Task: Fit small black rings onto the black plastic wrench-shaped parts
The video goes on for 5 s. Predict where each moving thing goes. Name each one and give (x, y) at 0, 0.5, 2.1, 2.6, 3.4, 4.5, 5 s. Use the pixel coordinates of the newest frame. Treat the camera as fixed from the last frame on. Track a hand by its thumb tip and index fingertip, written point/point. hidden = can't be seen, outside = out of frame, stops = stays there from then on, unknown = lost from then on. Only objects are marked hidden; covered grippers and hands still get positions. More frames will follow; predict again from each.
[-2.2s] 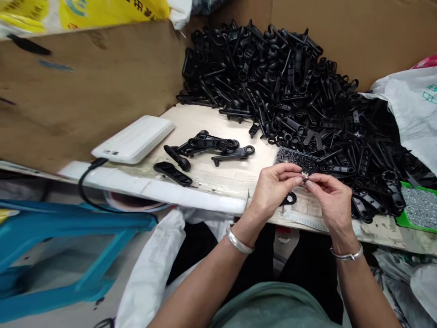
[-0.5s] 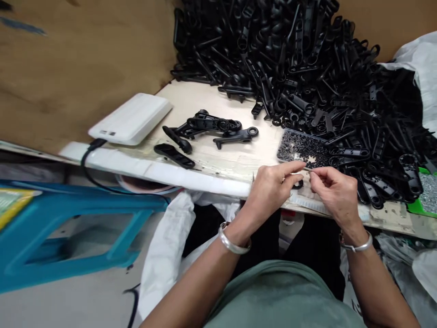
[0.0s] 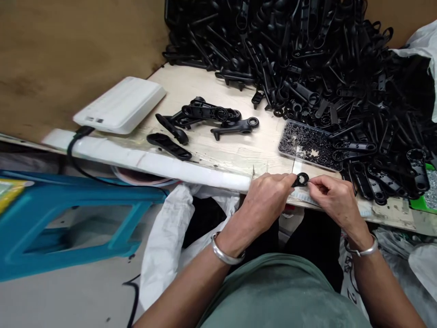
black wrench-shaped plastic part: (295, 181) (295, 182) (293, 183) (301, 185) (298, 191) (343, 188) hidden
left hand: (290, 190)/(295, 183) (288, 188)/(298, 180) (291, 188)/(297, 180) (300, 190)/(305, 179) (299, 197)/(301, 182) (299, 195)/(308, 186) (192, 131)/(196, 129)
right hand: (312, 183)/(308, 189) (306, 183)/(302, 189) (303, 187)/(297, 189) (310, 188)/(313, 173) (317, 183)/(310, 175) (348, 180)/(345, 158) (419, 121)/(415, 108)

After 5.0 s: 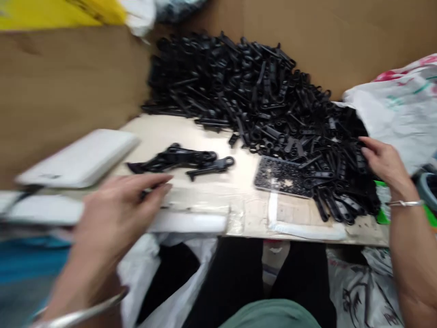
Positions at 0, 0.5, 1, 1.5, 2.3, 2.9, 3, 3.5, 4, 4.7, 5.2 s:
black wrench-shaped plastic part: (212, 168) (212, 168) (212, 168) (212, 168) (212, 168) (212, 168) (212, 168) (213, 167) (217, 177) (223, 193) (246, 204)
bunch of black wrench-shaped parts: (179, 159) (179, 157) (182, 157) (182, 157) (182, 157) (182, 157) (182, 157) (171, 161) (179, 168) (190, 187) (200, 189)
clear tray of small black rings: (284, 177) (284, 177) (284, 176) (275, 175) (269, 177) (264, 173) stops
left hand: (165, 180)/(170, 176) (209, 171)/(214, 160) (260, 184)/(258, 190) (251, 188)/(249, 194) (242, 188)/(244, 194) (173, 172)/(183, 174) (168, 168)/(177, 171) (208, 175)/(215, 162) (211, 183)/(214, 184) (217, 176)/(221, 175) (231, 190)/(235, 195)
right hand: (362, 150)/(358, 141) (345, 167)/(341, 161) (299, 177)/(294, 169) (308, 167)/(303, 162) (304, 166)/(305, 164) (273, 200)/(268, 200) (270, 201)/(265, 201) (274, 202)/(267, 200) (270, 201)/(260, 193) (268, 193)/(266, 197) (272, 195)/(273, 200)

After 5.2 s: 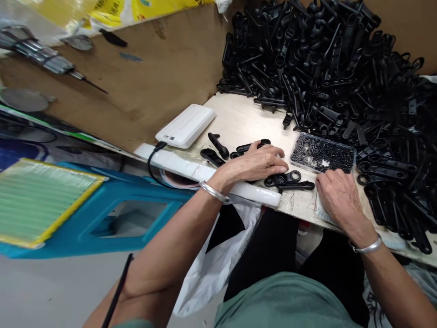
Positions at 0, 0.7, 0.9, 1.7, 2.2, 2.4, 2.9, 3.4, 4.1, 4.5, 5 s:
black wrench-shaped plastic part: (296, 186) (300, 191) (306, 195) (316, 203) stops
black wrench-shaped plastic part: (218, 146) (218, 146) (218, 146) (218, 146) (218, 146) (221, 145) (223, 141) (226, 152) (239, 145) (269, 165) (276, 166)
left hand: (286, 169)/(285, 175) (299, 192)/(296, 195) (305, 194)/(303, 201) (198, 143)/(222, 138) (217, 150)/(201, 159) (209, 145)/(204, 154) (220, 144)/(221, 141) (225, 160)/(231, 149) (243, 141)/(231, 139) (267, 158)/(267, 155) (278, 158)/(277, 156)
right hand: (321, 183)/(321, 188) (339, 198)/(337, 199) (345, 195)/(342, 195) (354, 190)/(352, 187) (350, 193)/(349, 188) (353, 196)/(351, 189) (352, 198)/(349, 191) (352, 196)/(349, 192) (354, 188)/(348, 183) (355, 178)/(350, 176) (356, 186)/(350, 184)

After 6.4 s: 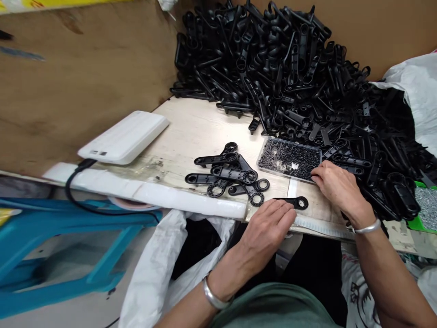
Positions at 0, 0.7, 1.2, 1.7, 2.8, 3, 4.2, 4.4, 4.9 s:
small black ring: hidden hidden (308, 199) (314, 215) (314, 223) (314, 223) (312, 228) (311, 230) (308, 230)
left hand: (289, 216)/(296, 219) (279, 214)/(289, 219) (293, 220)/(294, 217) (307, 226)/(304, 221) (309, 228)/(302, 222) (310, 228)/(302, 222) (312, 231)/(304, 224) (309, 232)/(304, 223) (304, 233)/(306, 223)
right hand: (315, 176)/(313, 179) (315, 173)/(313, 179) (310, 197)/(310, 191) (318, 216)/(317, 208) (319, 222)/(315, 219) (319, 224)/(316, 216) (319, 230)/(317, 223) (313, 230)/(316, 221) (309, 230)/(311, 231)

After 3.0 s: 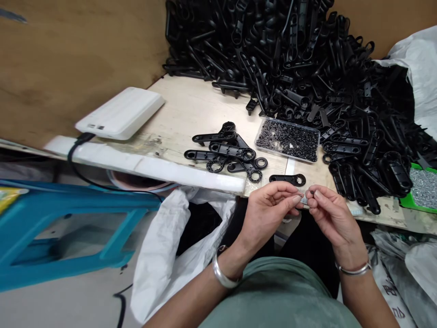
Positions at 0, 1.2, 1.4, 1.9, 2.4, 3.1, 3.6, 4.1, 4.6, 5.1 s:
black wrench-shaped plastic part: (287, 179) (287, 179) (287, 179) (287, 179) (287, 179) (287, 179) (293, 186) stops
small black ring: (309, 194) (307, 199) (306, 200) (303, 201) (303, 199) (302, 203) (314, 192) (310, 192) (310, 194) (311, 196)
left hand: (304, 197)/(298, 194) (306, 200)/(300, 195) (304, 202)/(299, 194) (299, 203)/(302, 194) (294, 200)/(302, 195) (292, 201)/(301, 187) (287, 189)/(290, 191) (290, 192)/(295, 192) (293, 184)/(300, 188) (294, 183)/(299, 191)
right hand: (313, 194)/(311, 189) (313, 200)/(312, 195) (308, 201)/(312, 194) (304, 201)/(306, 202) (305, 200)/(298, 210) (309, 201)/(303, 205) (317, 192)/(313, 197) (313, 193)/(309, 197) (314, 196)/(308, 200) (315, 197)/(310, 201)

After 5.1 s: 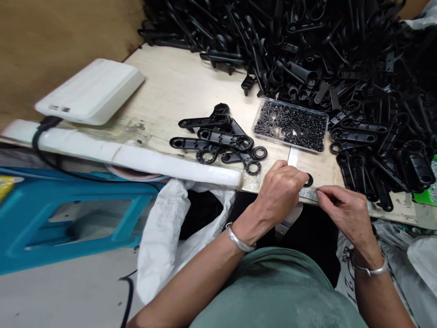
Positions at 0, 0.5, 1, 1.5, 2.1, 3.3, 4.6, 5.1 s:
black wrench-shaped plastic part: (299, 180) (299, 180) (296, 183) (296, 183) (296, 183) (295, 183) (297, 191) (302, 189)
small black ring: (316, 190) (318, 190) (309, 183) hidden hidden hidden hidden hidden
left hand: (297, 176)/(303, 185) (299, 176)/(306, 183) (292, 186)/(299, 179) (292, 186)/(298, 180) (291, 186)/(298, 182) (290, 187)/(297, 183) (299, 195)/(303, 191) (299, 196)/(305, 194)
right hand: (320, 192)/(314, 196) (323, 192)/(318, 197) (313, 186)/(309, 192) (305, 187)/(305, 195) (307, 185)/(309, 198) (300, 183)/(304, 192) (312, 186)/(309, 176) (305, 190)/(307, 178)

